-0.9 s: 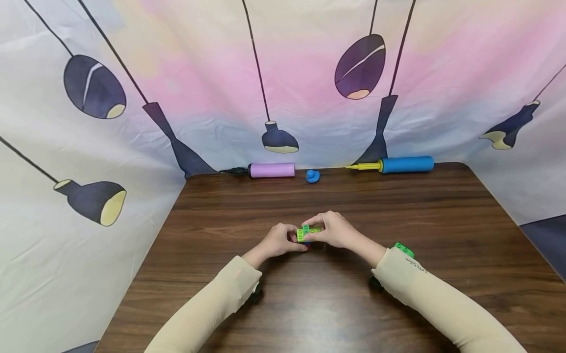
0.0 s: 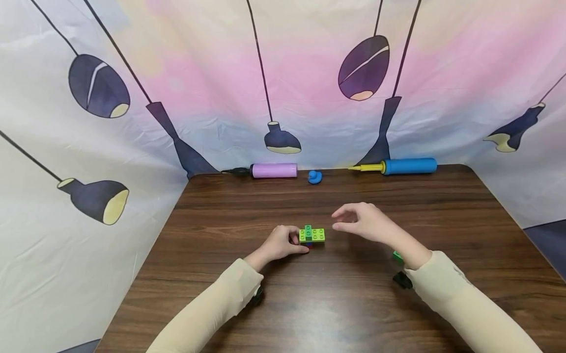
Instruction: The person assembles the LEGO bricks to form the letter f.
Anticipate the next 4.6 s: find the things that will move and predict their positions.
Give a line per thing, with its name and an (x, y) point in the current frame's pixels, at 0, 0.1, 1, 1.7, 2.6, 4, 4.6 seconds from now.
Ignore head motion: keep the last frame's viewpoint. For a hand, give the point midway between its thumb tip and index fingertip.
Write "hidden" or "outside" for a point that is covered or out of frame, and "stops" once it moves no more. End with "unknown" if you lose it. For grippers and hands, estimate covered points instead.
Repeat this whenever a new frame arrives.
wide curved green LEGO brick: (398, 257) (398, 257) (404, 254) (389, 238) (337, 220) (314, 228) (314, 228)
right hand: (326, 223) (336, 223) (398, 257) (384, 244) (332, 223) (307, 231) (306, 230)

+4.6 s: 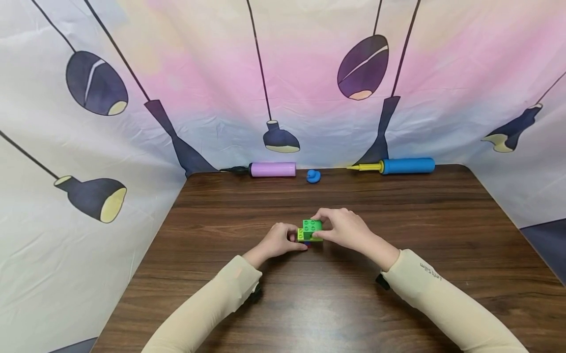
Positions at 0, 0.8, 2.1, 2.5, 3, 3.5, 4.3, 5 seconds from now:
LEGO stack of lime plate, blue and red bricks: (308, 237) (308, 237) (312, 236) (313, 233) (315, 230) (318, 228) (318, 235) (318, 237)
small narrow green LEGO brick: hidden hidden (310, 229) (312, 223) (314, 220) (317, 219) (316, 225) (317, 227)
wide curved green LEGO brick: (312, 227) (312, 227) (315, 222) (317, 215) (319, 212) (321, 211) (321, 219) (322, 222)
left hand: (295, 246) (295, 246) (298, 245) (301, 244) (304, 242) (307, 243) (308, 248) (307, 249)
right hand: (305, 229) (305, 230) (311, 224) (314, 216) (317, 212) (320, 212) (320, 220) (323, 223)

